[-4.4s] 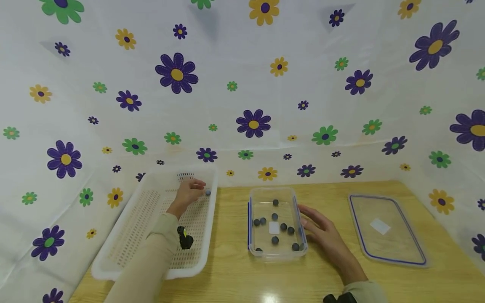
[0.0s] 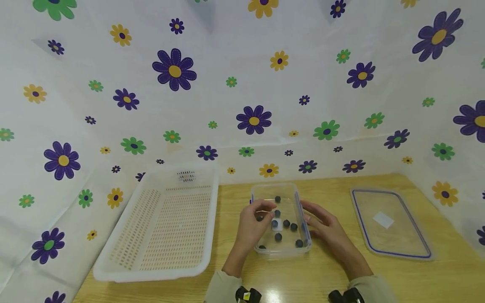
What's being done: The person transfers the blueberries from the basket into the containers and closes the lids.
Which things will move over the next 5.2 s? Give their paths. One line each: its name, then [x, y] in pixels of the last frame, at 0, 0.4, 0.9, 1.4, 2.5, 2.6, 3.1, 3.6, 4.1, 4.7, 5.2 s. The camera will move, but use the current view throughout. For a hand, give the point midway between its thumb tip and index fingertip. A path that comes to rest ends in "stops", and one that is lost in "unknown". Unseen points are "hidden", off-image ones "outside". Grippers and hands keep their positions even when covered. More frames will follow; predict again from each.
clear plastic lid with blue seal: [389, 222] [389, 222] [389, 222] [389, 222] [385, 222] [385, 221] [375, 208] [358, 195] [329, 194] [293, 194] [282, 190]
left hand: [275, 208] [276, 208] [295, 211] [340, 227] [359, 214] [359, 213] [346, 206] [330, 192] [300, 189] [266, 188] [253, 185]
right hand: [303, 206] [303, 207] [327, 200] [373, 198] [410, 215] [409, 214] [402, 204] [387, 192] [357, 188] [322, 189] [311, 182]

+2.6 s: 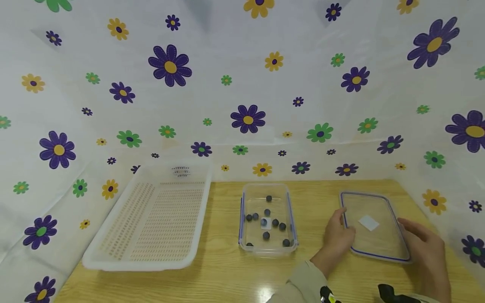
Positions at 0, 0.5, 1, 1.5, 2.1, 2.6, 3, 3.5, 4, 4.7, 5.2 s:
clear plastic lid with blue seal: [374, 226] [363, 212] [347, 198] [318, 196] [282, 195] [272, 190] [273, 179] [274, 191] [270, 201] [267, 212] [267, 215]
left hand: [348, 216] [335, 208] [320, 194] [290, 190] [257, 187] [244, 184] [238, 178] [247, 187] [250, 195] [248, 205] [249, 213]
right hand: [397, 219] [391, 210] [375, 196] [345, 192] [311, 191] [301, 183] [306, 180] [298, 188] [293, 199] [288, 210] [288, 213]

